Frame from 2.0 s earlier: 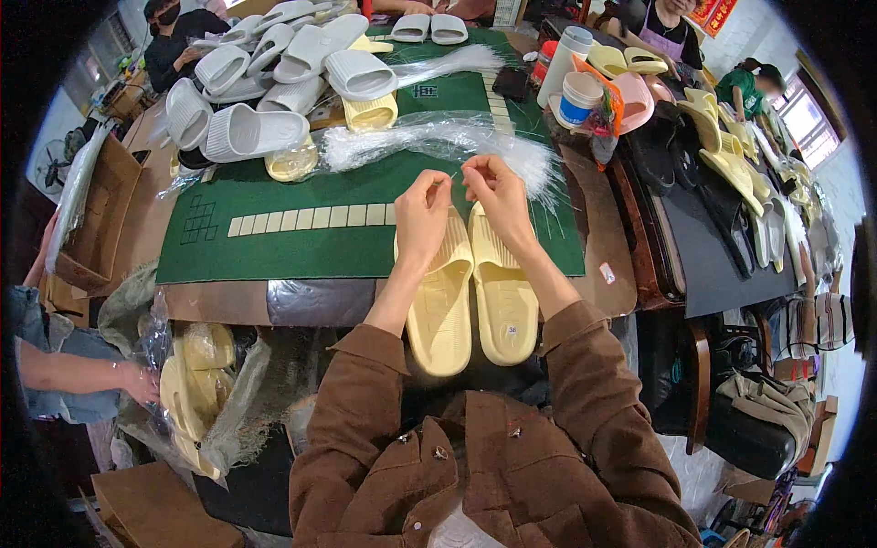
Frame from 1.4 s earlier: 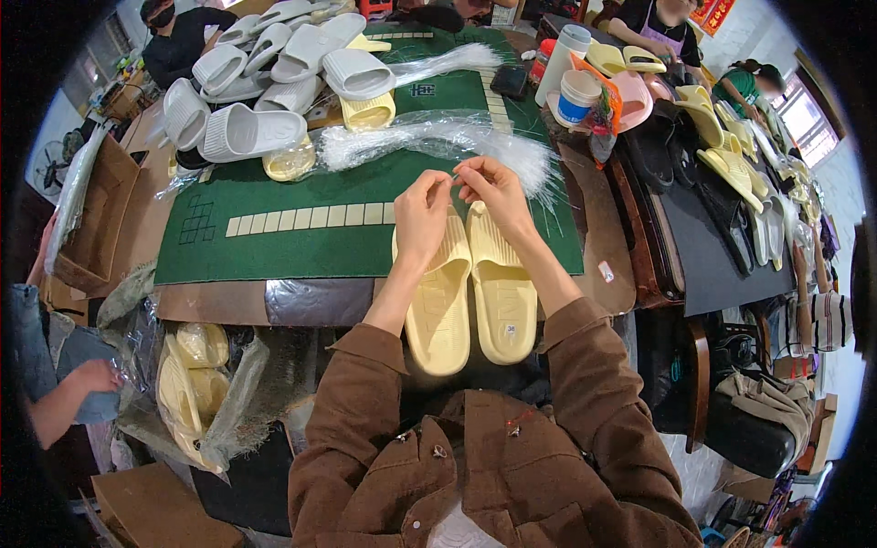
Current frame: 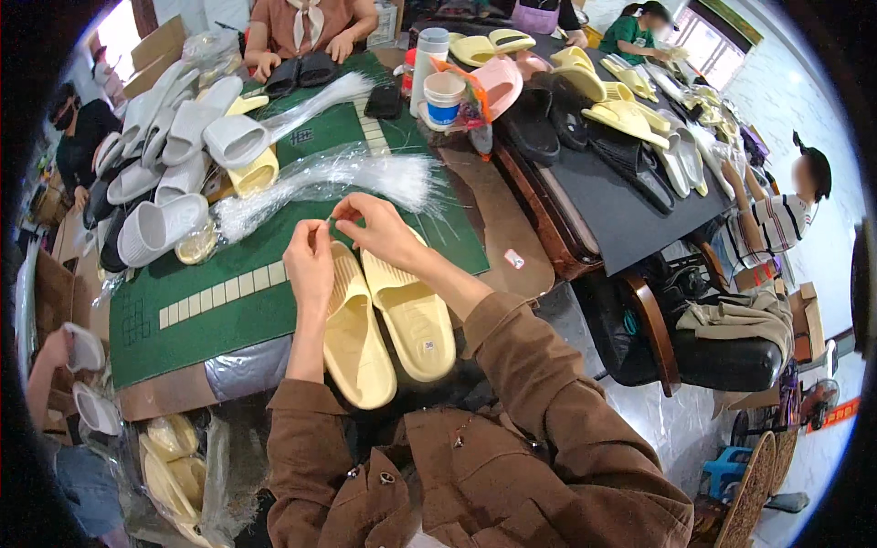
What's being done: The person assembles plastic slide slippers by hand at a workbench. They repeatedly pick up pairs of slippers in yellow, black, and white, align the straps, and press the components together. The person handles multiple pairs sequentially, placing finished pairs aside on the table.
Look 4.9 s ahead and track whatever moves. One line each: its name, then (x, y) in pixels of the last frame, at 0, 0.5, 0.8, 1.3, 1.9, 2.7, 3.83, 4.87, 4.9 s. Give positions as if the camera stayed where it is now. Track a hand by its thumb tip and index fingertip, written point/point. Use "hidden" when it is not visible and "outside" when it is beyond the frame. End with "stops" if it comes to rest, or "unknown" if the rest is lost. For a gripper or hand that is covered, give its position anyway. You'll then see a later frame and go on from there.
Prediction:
yellow slide slipper: (354, 329) (331, 311) (327, 310) (185, 332) (146, 372) stops
yellow slide slipper: (410, 307) (408, 297) (406, 298) (238, 317) (310, 286) (166, 329) stops
yellow slide slipper: (621, 127) (621, 127) (609, 123) (611, 122) (643, 122) (429, 229) (306, 324) (302, 313) (303, 314)
yellow slide slipper: (634, 111) (634, 111) (635, 115) (636, 113) (671, 68) (459, 214) (383, 295) (365, 297) (365, 297)
black slide slipper: (530, 126) (530, 126) (530, 126) (530, 126) (530, 126) (530, 126) (530, 126) (545, 143) (547, 145)
black slide slipper: (569, 114) (569, 114) (569, 114) (569, 114) (569, 114) (569, 114) (569, 114) (588, 121) (591, 123)
left hand: (322, 227)/(323, 224) (416, 339)/(407, 305) (402, 343)/(399, 314) (228, 343)/(216, 317) (350, 327)/(325, 295) (189, 343)/(168, 339) (279, 314)/(273, 273) (299, 324)/(288, 282) (298, 324)/(288, 282)
right hand: (341, 220)/(339, 212) (612, 142)/(617, 113) (618, 139)/(612, 113) (618, 140)/(616, 103) (673, 87)/(695, 71) (492, 254)/(492, 179) (418, 279)/(407, 242) (554, 113)/(555, 114) (557, 116)/(558, 118)

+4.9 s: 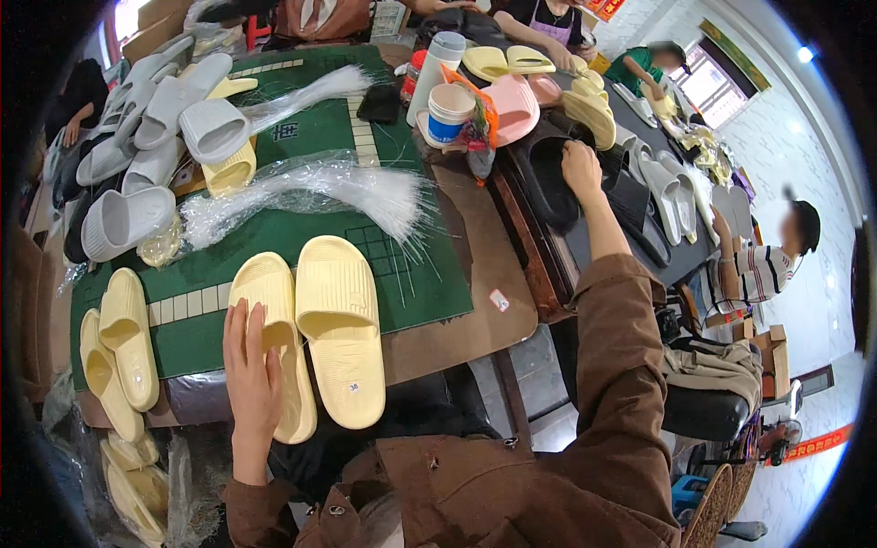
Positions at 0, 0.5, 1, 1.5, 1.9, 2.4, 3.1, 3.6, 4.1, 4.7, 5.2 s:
yellow slide slipper: (271, 342) (272, 342) (269, 334) (269, 346) (270, 345) (269, 345) (255, 353) (290, 345) (296, 364) stops
yellow slide slipper: (340, 332) (340, 332) (343, 332) (338, 339) (339, 334) (340, 335) (324, 340) (366, 332) (366, 340) stops
black slide slipper: (550, 178) (568, 251) (450, 322) (437, 311) stops
black slide slipper: (599, 162) (606, 220) (502, 268) (487, 269) (491, 284) stops
thin clear plastic tie: hidden hidden hidden hidden hidden (392, 263) hidden hidden (315, 259) (319, 226) (324, 233)
left hand: (265, 350)/(257, 305) (283, 376)/(268, 339) (331, 350)/(316, 313) (320, 359)/(309, 324) (322, 359)/(309, 324) (320, 360)/(308, 324) (310, 359)/(291, 326) (354, 355)/(332, 322) (292, 315)/(291, 302) (294, 249)/(296, 246) (299, 249)/(300, 247)
right hand: (564, 148)/(564, 150) (593, 237)/(597, 230) (483, 287)/(484, 283) (463, 274)/(458, 261) (397, 264)/(394, 261) (406, 253)/(403, 244) (622, 144)/(599, 120) (551, 195)/(516, 176) (320, 255)/(328, 251) (345, 209)/(340, 197) (345, 216)/(339, 218)

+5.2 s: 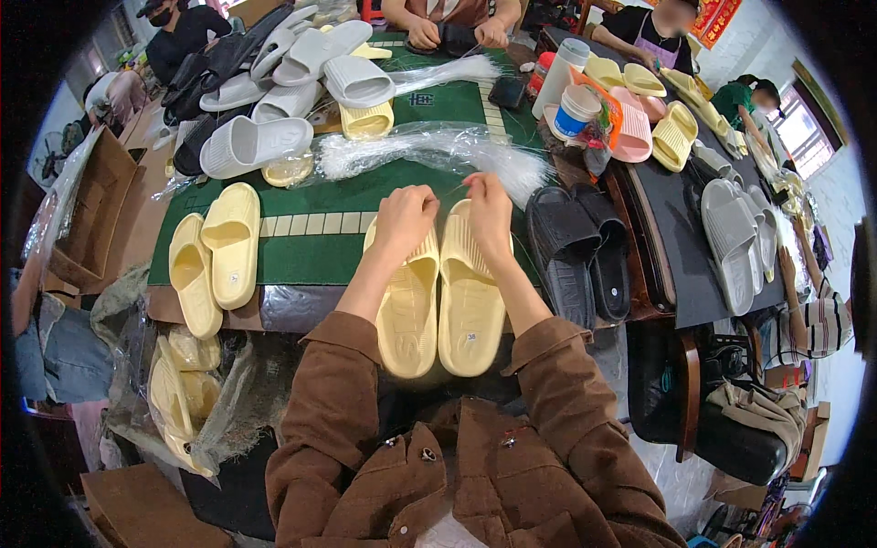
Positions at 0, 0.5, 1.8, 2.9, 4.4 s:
yellow slide slipper: (406, 299) (406, 299) (400, 289) (161, 272) (169, 279)
yellow slide slipper: (471, 292) (471, 292) (475, 265) (199, 242) (206, 255)
black slide slipper: (562, 256) (562, 256) (562, 256) (560, 265) (418, 297)
black slide slipper: (606, 252) (606, 252) (606, 252) (601, 230) (479, 273)
left hand: (427, 200)/(427, 199) (425, 187)/(424, 186) (511, 333)/(494, 289) (211, 268)/(201, 244) (439, 194)/(442, 189)
right hand: (475, 179)/(468, 180) (458, 186)/(453, 187) (502, 186)/(486, 182) (586, 242)/(599, 227) (473, 181)/(467, 174)

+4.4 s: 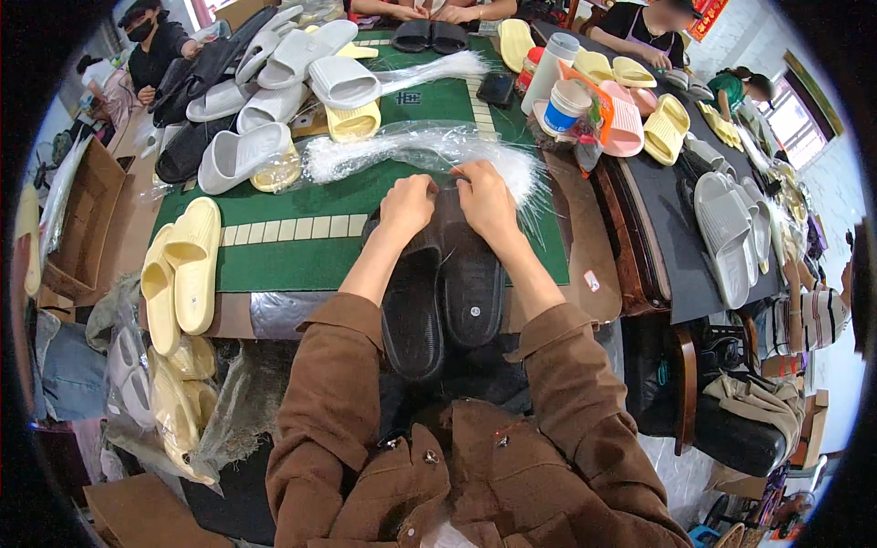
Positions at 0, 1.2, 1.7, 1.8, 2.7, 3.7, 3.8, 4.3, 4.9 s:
black slide slipper: (411, 297) (411, 297) (411, 297) (411, 297) (411, 297) (411, 297) (411, 297) (405, 308) (387, 274)
thin clear plastic tie: (444, 178) (428, 178) (429, 172) (433, 174) (432, 188) (438, 183) (429, 188) (432, 182) hidden
left hand: (428, 195)/(432, 190) (423, 180)/(422, 182) (419, 182)/(417, 185) (425, 181)/(423, 181) (423, 183)/(421, 182) (425, 183)/(425, 179) (417, 183)/(417, 179) (440, 231)/(431, 193) (455, 301)/(447, 266)
right hand: (463, 181)/(457, 174) (438, 179)/(442, 177) (441, 170)/(444, 166) (444, 170)/(447, 166) (440, 171)/(443, 168) (446, 169)/(451, 166) (439, 173)/(445, 169) (442, 179)/(442, 174) (641, 225)/(632, 209)

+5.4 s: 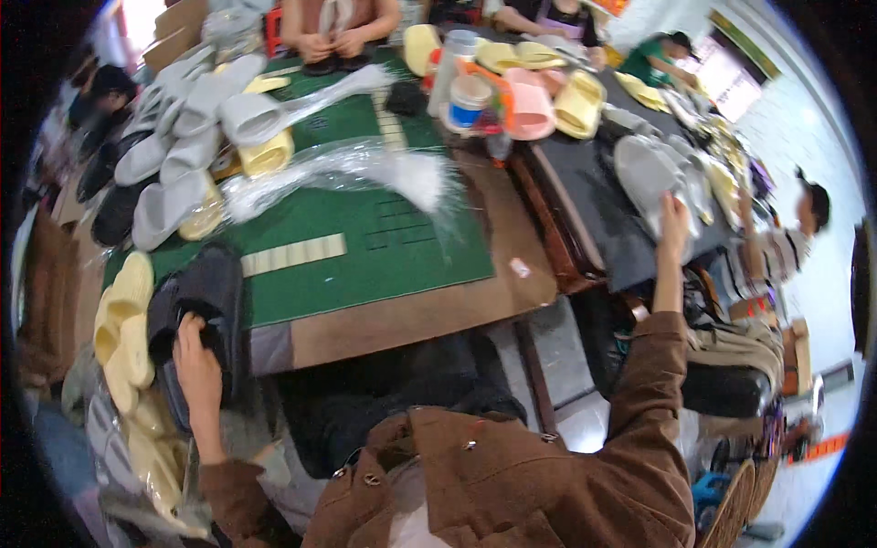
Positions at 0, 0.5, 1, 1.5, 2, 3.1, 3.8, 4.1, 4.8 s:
black slide slipper: (170, 342) (133, 333) (130, 342) stops
black slide slipper: (214, 315) (169, 303) (163, 312) stops
white slide slipper: (650, 189) (665, 189) (449, 214) (345, 307) (316, 334) (350, 303) (354, 311) stops
white slide slipper: (681, 185) (686, 176) (478, 264) (423, 280) (405, 291) (410, 277) (420, 282) (418, 282) (413, 284)
left hand: (199, 351)/(197, 321) (153, 325)/(153, 305) (216, 313)/(220, 297) (350, 313)/(309, 259) (291, 328)/(282, 278) (364, 290)/(342, 244) (345, 230)/(342, 222) (342, 220)/(338, 210) (341, 212)/(341, 210)
right hand: (663, 194)/(666, 197) (680, 189)/(673, 184) (492, 227)/(483, 219) (376, 335)/(368, 328) (423, 260)/(400, 233) (399, 188)/(381, 178) (361, 218)/(360, 216) (360, 206)/(360, 203) (357, 204)/(357, 204)

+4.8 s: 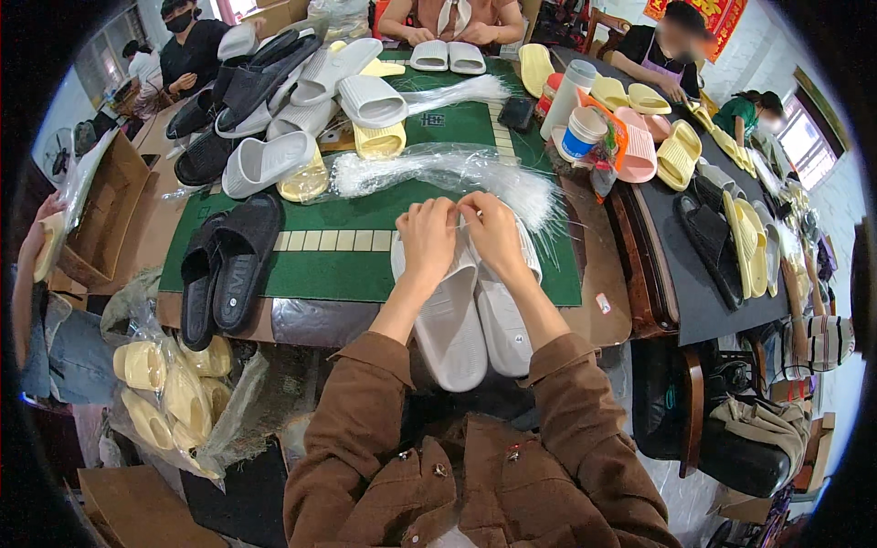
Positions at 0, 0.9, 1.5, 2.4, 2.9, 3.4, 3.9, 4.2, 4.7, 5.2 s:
white slide slipper: (444, 306) (445, 305) (445, 305) (436, 286) (430, 291) (426, 287) (372, 297) (301, 288) (293, 274) (259, 288)
white slide slipper: (506, 295) (503, 291) (503, 291) (508, 286) (502, 286) (500, 286) (443, 292) (365, 283) (356, 274) (318, 287)
yellow slide slipper: (740, 247) (740, 247) (740, 247) (740, 247) (741, 240) (742, 235) (659, 233) (592, 221) (467, 286) (476, 281)
yellow slide slipper: (755, 249) (755, 249) (755, 249) (755, 249) (759, 248) (758, 243) (603, 285) (548, 280) stops
left hand: (449, 210)/(449, 208) (432, 202)/(433, 202) (432, 204)/(439, 204) (489, 335)/(492, 298) (490, 313)/(481, 278) (480, 311)/(479, 277) (419, 316)/(418, 282) (339, 301)/(339, 271) (324, 286)/(329, 257) (291, 303)/(291, 276)
right hand: (467, 206)/(466, 206) (475, 206)/(470, 206) (517, 207)/(502, 195) outside (742, 278)/(743, 266) (744, 241)/(748, 245) (702, 249)/(691, 237) (629, 236)/(612, 224) (469, 291)/(461, 275) (565, 269)/(575, 243)

